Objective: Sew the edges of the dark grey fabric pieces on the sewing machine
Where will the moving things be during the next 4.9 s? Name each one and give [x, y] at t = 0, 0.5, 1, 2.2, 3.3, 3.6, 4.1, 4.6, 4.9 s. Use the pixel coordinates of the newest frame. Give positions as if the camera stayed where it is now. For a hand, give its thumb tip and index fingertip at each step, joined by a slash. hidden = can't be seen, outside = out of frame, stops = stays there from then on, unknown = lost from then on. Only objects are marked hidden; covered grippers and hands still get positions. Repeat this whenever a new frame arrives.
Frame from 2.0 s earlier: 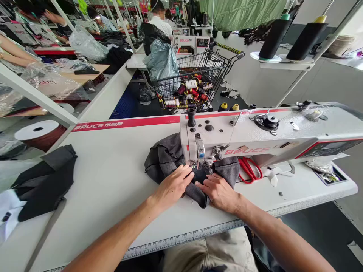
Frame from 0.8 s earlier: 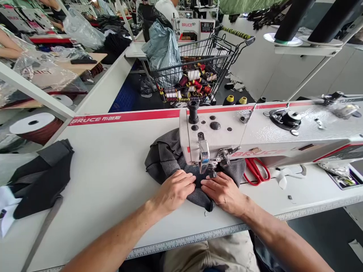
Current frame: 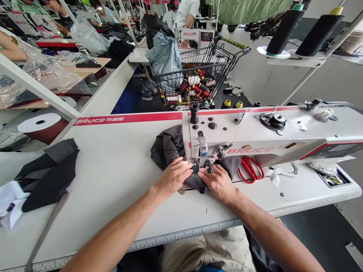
dark grey fabric hood: [178, 156] [179, 158] [178, 159] [176, 154] [179, 157] [177, 154] [175, 155] [173, 148] [171, 146]
left hand: [186, 172]/[193, 172] [183, 183]/[196, 177] [186, 183]/[192, 188] [188, 177]/[193, 181] [187, 188]/[194, 188] [187, 182]/[199, 176] [190, 182]/[195, 181] [187, 175]/[194, 172] [186, 172]/[194, 169]
right hand: [203, 179]/[199, 177] [211, 186]/[205, 186] [204, 193]/[200, 193] [208, 187]/[203, 192] [206, 192]/[208, 197] [206, 191]/[201, 192] [204, 190]/[201, 191] [203, 183]/[200, 183] [204, 180]/[200, 181]

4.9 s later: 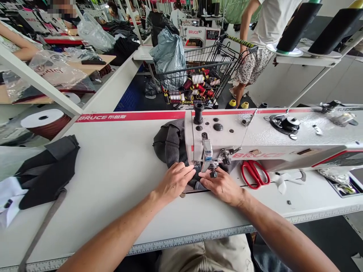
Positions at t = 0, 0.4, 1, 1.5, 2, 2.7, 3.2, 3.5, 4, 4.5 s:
dark grey fabric hood: [173, 147] [175, 150] [173, 149] [172, 145] [172, 145] [171, 146] [171, 144] [171, 142] [171, 139] [170, 137]
left hand: [188, 174]/[196, 171] [190, 187]/[194, 189] [188, 183]/[198, 180] [190, 180]/[196, 178] [194, 187]/[195, 187] [191, 184]/[196, 183] [193, 181]/[198, 181] [194, 182]/[197, 183] [191, 174]/[196, 176] [190, 168]/[195, 171]
right hand: [206, 183]/[202, 184] [208, 192]/[203, 195] [206, 189]/[203, 190] [209, 182]/[204, 185] [209, 188]/[202, 189] [207, 187]/[204, 188] [207, 181]/[200, 181] [207, 183]/[202, 184] [208, 176]/[200, 177] [211, 175]/[201, 174]

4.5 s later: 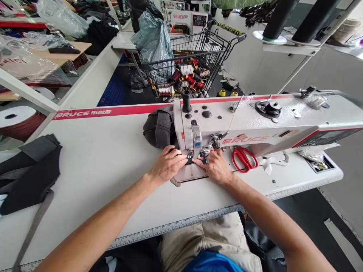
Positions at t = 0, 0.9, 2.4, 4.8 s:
dark grey fabric hood: [161, 130] [167, 125] [147, 144] hidden
left hand: [183, 159]/[188, 161] [182, 156]/[184, 158] [141, 185]/[146, 188] unknown
right hand: [204, 164]/[194, 164] [209, 163]/[197, 158] [211, 160]/[204, 156] [212, 165]/[207, 161]

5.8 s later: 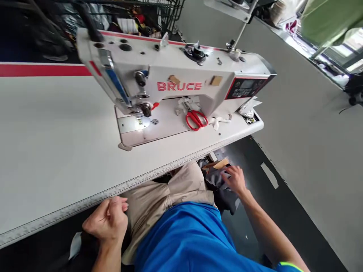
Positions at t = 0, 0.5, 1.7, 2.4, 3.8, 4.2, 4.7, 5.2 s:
black fabric hood panel: [222, 187] [226, 185] [109, 177] [112, 176] [83, 187] [78, 186] stops
left hand: [115, 198]/[123, 198] [176, 175]/[178, 179] outside [113, 148]/[119, 134] [38, 204]/[37, 171] outside/[7, 178] outside/[3, 185] outside/[7, 186]
right hand: [223, 173]/[221, 169] [229, 190]/[234, 195] [158, 136]/[164, 136] [145, 135]/[147, 127] [104, 171]/[89, 163] [92, 203]/[63, 197] [93, 201]/[68, 198] [90, 201]/[66, 198]

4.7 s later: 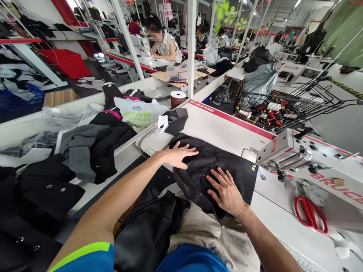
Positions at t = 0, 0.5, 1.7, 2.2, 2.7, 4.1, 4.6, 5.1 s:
black fabric hood panel: [211, 175] [212, 174] [218, 183] stops
grey and black fabric pieces: [88, 150] [88, 150] [65, 143] [73, 130] hidden [130, 248] [137, 246] [137, 246]
black fabric stack with eyelets: [37, 204] [37, 204] [37, 204] [37, 204] [37, 204] [37, 204] outside outside
left hand: [186, 167]/[199, 154] [188, 162]/[200, 155] [2, 127]/outside outside unknown
right hand: [210, 190]/[206, 177] [210, 188]/[206, 177] [222, 180]/[219, 173] [222, 179]/[218, 173] [217, 180]/[212, 173] [163, 224]/[156, 217] [158, 232]/[153, 228] [161, 232]/[155, 232]

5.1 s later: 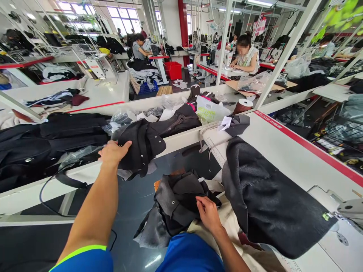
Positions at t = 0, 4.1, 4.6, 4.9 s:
grey seamed fabric panel: hidden [237, 145] [251, 165] [270, 183]
right hand: [199, 201]/[194, 198] [283, 195]/[272, 179] [301, 242]/[306, 220] [327, 256]/[322, 242]

